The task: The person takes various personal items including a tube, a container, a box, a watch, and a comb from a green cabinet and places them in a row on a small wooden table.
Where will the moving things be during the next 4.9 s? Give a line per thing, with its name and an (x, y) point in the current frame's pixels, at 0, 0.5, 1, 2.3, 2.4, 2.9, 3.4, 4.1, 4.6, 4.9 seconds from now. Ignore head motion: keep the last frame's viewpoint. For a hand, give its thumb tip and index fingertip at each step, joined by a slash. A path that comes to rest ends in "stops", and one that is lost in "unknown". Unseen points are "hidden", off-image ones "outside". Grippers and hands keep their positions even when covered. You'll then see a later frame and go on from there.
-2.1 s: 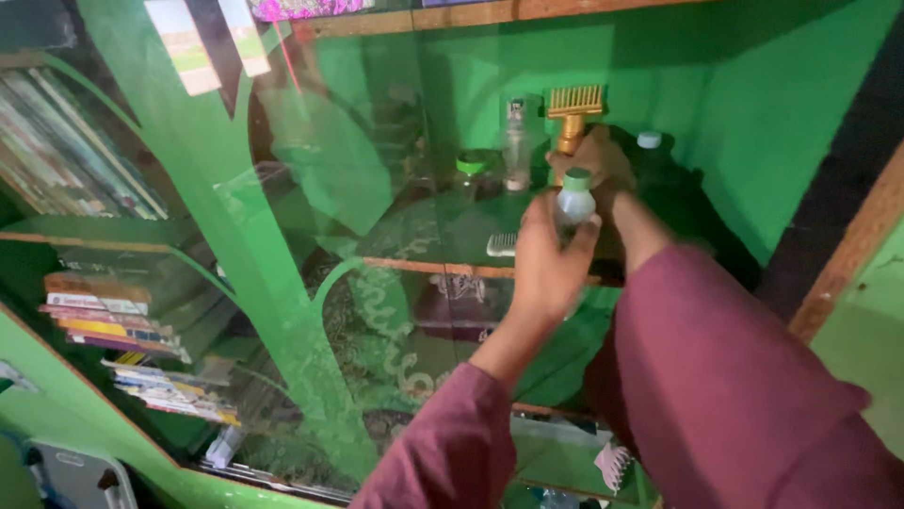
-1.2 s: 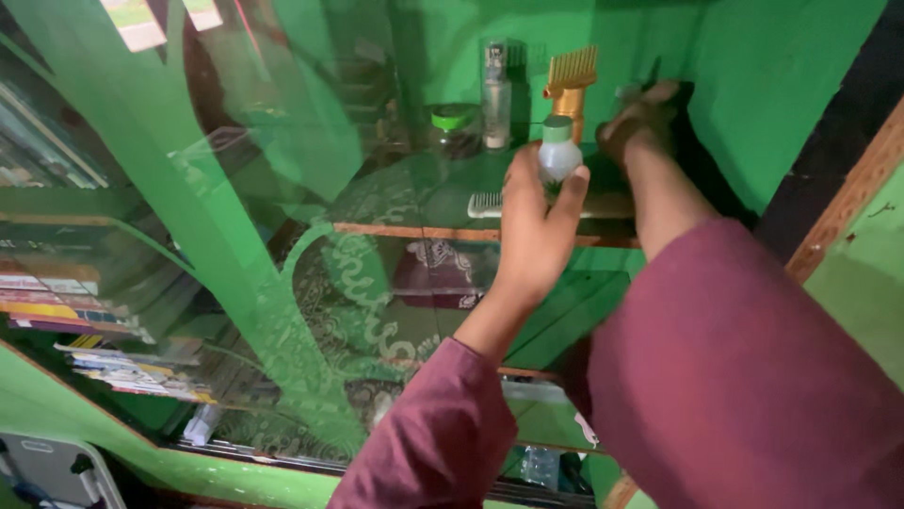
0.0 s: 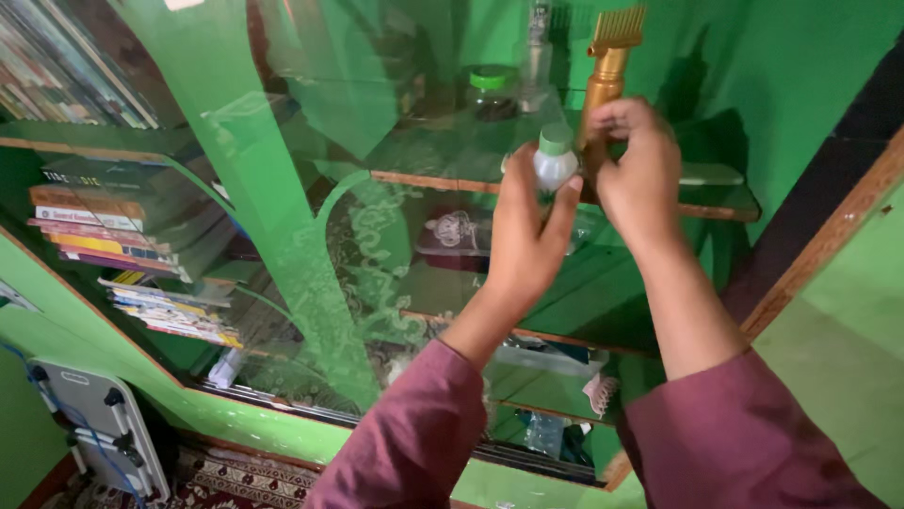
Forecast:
small white bottle with green cap: (554, 161) (546, 210) (481, 447) hidden hidden hidden hidden hidden hidden hidden
left hand: (575, 182)/(543, 142) (561, 227)/(517, 185) (474, 413)/(408, 400) unknown
right hand: (594, 130)/(599, 116) (568, 209)/(559, 179) (465, 390)/(436, 354) unknown

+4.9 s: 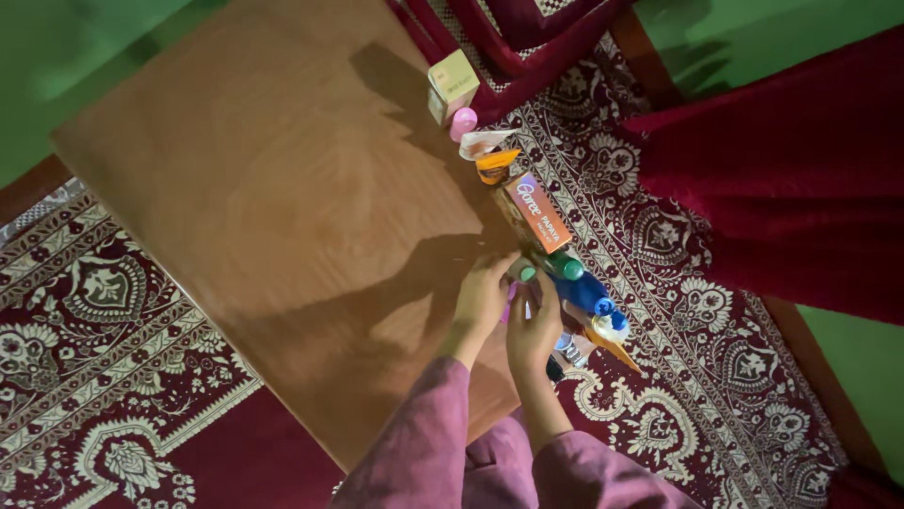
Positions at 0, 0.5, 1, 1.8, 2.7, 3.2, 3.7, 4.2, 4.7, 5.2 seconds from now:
small white bottle with green cap: (524, 276) (530, 330) stops
left hand: (503, 276)/(516, 250) (531, 352)/(539, 330) outside unknown
right hand: (520, 290)/(538, 270) (553, 349)/(565, 320) outside unknown

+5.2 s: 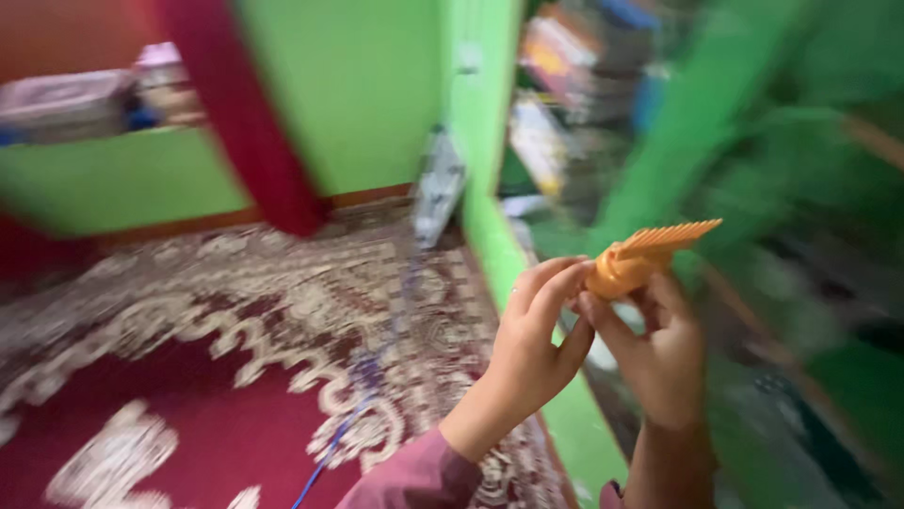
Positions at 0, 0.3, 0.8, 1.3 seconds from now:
gold comb applicator bottle: (621, 269) (374, 301) (40, 424) outside
left hand: (588, 315)/(585, 263) (379, 352)/(341, 320) (104, 443)/(33, 447) outside
right hand: (587, 297)/(606, 264) (383, 338)/(377, 301) (107, 443)/(72, 419) outside

